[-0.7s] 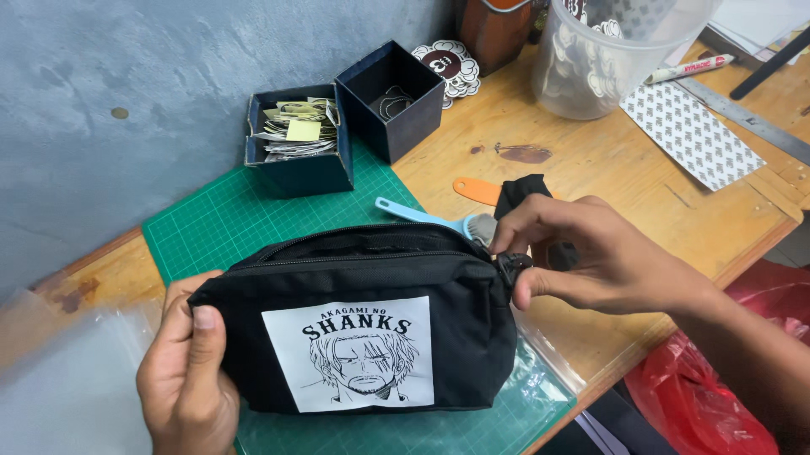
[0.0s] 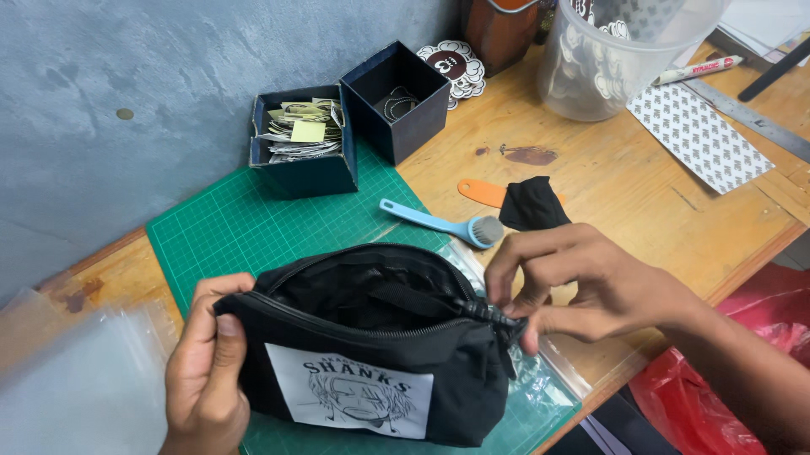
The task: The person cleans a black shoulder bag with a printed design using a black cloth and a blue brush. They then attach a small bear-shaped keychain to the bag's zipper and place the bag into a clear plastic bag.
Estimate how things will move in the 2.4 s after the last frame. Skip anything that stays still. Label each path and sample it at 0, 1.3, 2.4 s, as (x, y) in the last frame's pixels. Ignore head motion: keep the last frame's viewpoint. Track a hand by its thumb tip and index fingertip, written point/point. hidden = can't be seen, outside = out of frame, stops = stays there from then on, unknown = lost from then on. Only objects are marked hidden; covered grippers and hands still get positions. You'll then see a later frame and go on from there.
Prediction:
black bag with white Shanks print: (367, 351) (416, 322) (382, 366)
left hand: (227, 316)/(262, 302) (560, 406)/(524, 350) (353, 291)/(316, 254)
right hand: (524, 342)/(527, 321) (515, 331)/(523, 346) (475, 368)/(434, 267)

